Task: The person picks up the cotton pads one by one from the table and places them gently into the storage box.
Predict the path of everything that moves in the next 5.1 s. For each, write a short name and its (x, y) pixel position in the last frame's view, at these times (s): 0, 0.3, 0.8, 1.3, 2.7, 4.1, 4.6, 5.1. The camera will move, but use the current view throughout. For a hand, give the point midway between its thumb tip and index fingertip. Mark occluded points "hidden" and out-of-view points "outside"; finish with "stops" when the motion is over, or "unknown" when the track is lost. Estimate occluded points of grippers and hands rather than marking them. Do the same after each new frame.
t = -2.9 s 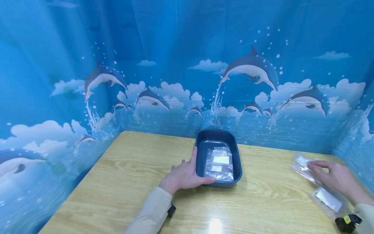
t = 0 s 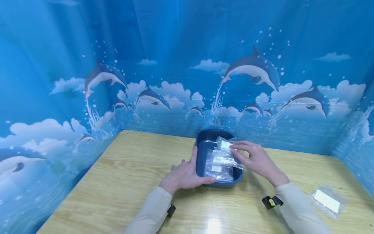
clear bag with white cotton pad: (226, 152) (221, 154) (218, 162) stops
right hand: (231, 150) (223, 152) (218, 159) (229, 155) (275, 166) (329, 182) (328, 194) (328, 197)

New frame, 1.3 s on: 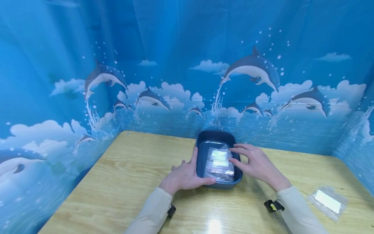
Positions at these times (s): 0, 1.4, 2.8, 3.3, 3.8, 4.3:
right hand: (229, 156) (275, 166) (330, 183) (329, 195) (329, 198) (324, 190)

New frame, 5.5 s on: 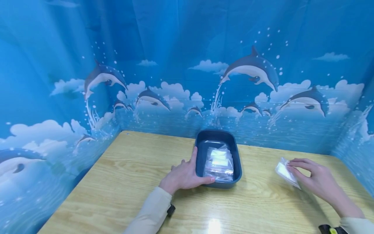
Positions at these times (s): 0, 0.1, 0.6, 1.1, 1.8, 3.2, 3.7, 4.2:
clear bag with white cotton pad: (287, 173) (283, 170) (269, 163) (257, 159) (235, 156) (215, 161) stops
right hand: (288, 168) (284, 166) (270, 159) (258, 154) (236, 152) (214, 161) (215, 158) (215, 157)

